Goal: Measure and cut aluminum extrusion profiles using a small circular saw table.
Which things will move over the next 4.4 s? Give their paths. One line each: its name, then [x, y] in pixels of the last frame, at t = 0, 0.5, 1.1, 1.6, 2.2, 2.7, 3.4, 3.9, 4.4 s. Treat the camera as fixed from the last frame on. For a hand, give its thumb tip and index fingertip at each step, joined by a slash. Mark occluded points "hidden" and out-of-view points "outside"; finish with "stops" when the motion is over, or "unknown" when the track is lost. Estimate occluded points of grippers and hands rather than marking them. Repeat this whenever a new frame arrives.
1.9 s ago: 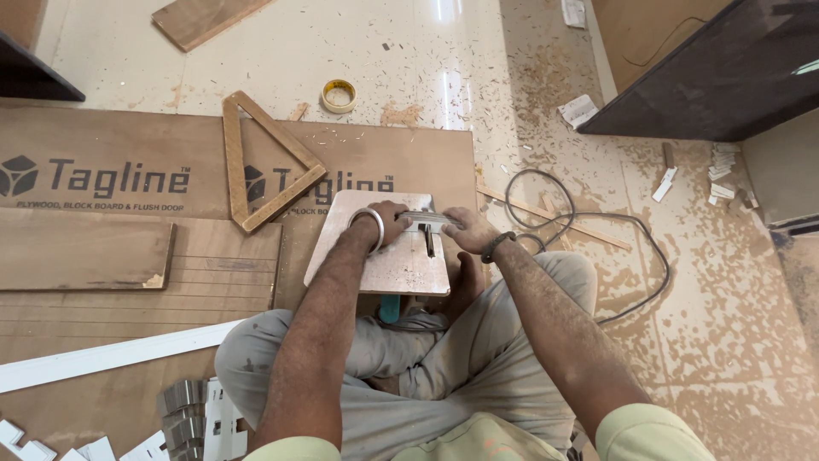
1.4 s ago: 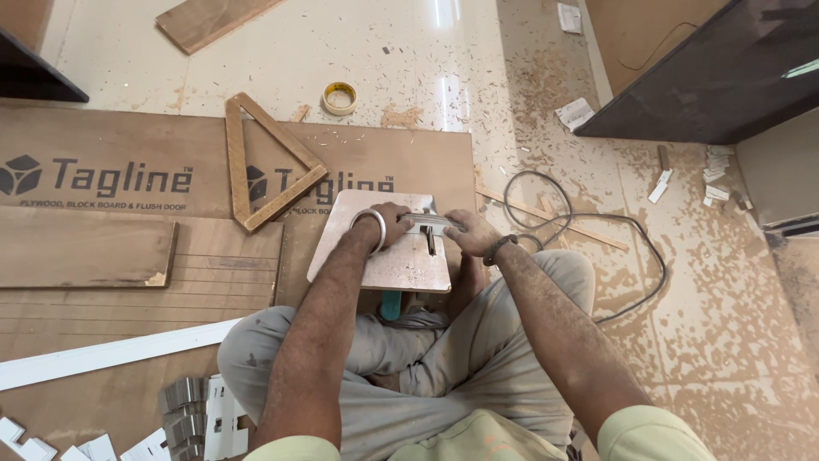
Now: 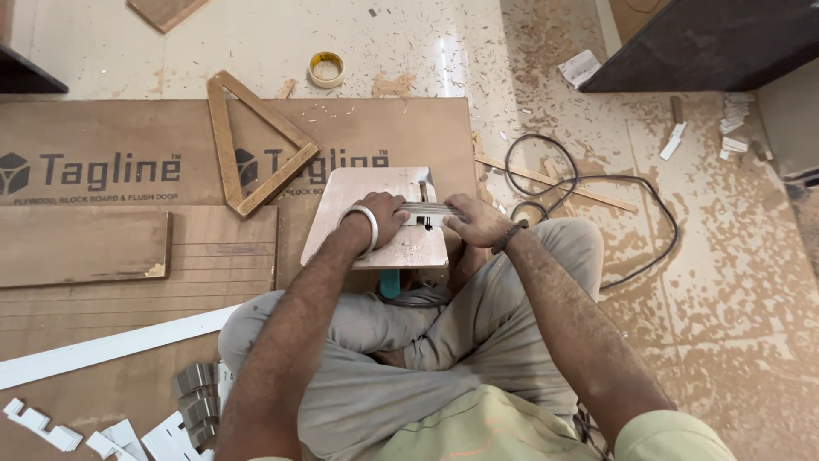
short notched aluminum profile: [427, 213] [419, 199] [418, 194] [417, 196] [417, 199] [416, 200] [419, 202] stops
left hand: [406, 215]/[400, 207] [401, 202]/[395, 196] [401, 195]/[395, 186] [398, 196]/[395, 189] [399, 200]/[395, 190] [399, 201]/[395, 192] [402, 201]/[398, 193] stops
right hand: [447, 219]/[446, 205] [438, 205]/[439, 192] [437, 200]/[439, 186] [435, 201]/[437, 188] [435, 206]/[437, 192] [436, 207]/[437, 193] [438, 209]/[440, 195] stops

